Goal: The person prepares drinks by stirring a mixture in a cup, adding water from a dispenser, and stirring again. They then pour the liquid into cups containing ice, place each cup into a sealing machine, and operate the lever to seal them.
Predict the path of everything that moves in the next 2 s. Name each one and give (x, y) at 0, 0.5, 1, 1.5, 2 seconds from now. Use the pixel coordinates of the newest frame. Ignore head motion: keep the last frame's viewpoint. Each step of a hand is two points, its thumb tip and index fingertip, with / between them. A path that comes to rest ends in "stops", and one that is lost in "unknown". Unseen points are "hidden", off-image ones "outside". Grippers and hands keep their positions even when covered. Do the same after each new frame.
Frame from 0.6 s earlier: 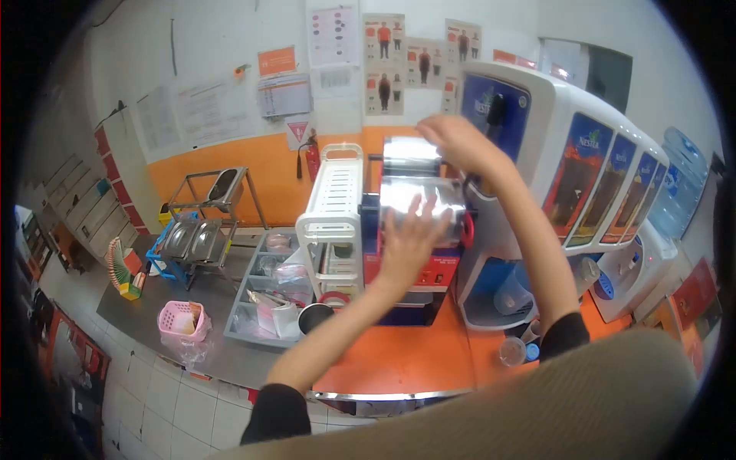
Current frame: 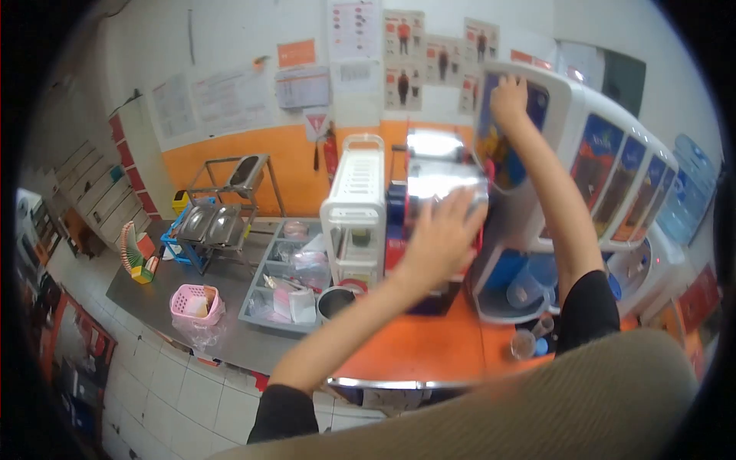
black-handled metal lever of the cup sealer: (504, 115) (532, 182) (511, 292) (526, 176) (516, 131)
left hand: (473, 252)/(481, 203) (463, 227)/(475, 169) (467, 223)/(479, 180) (463, 226)/(474, 175) (453, 225)/(474, 179)
right hand: (494, 97)/(497, 90) (539, 139)/(536, 148) (519, 320)/(504, 323) (536, 143)/(547, 149) (519, 198)/(520, 179)

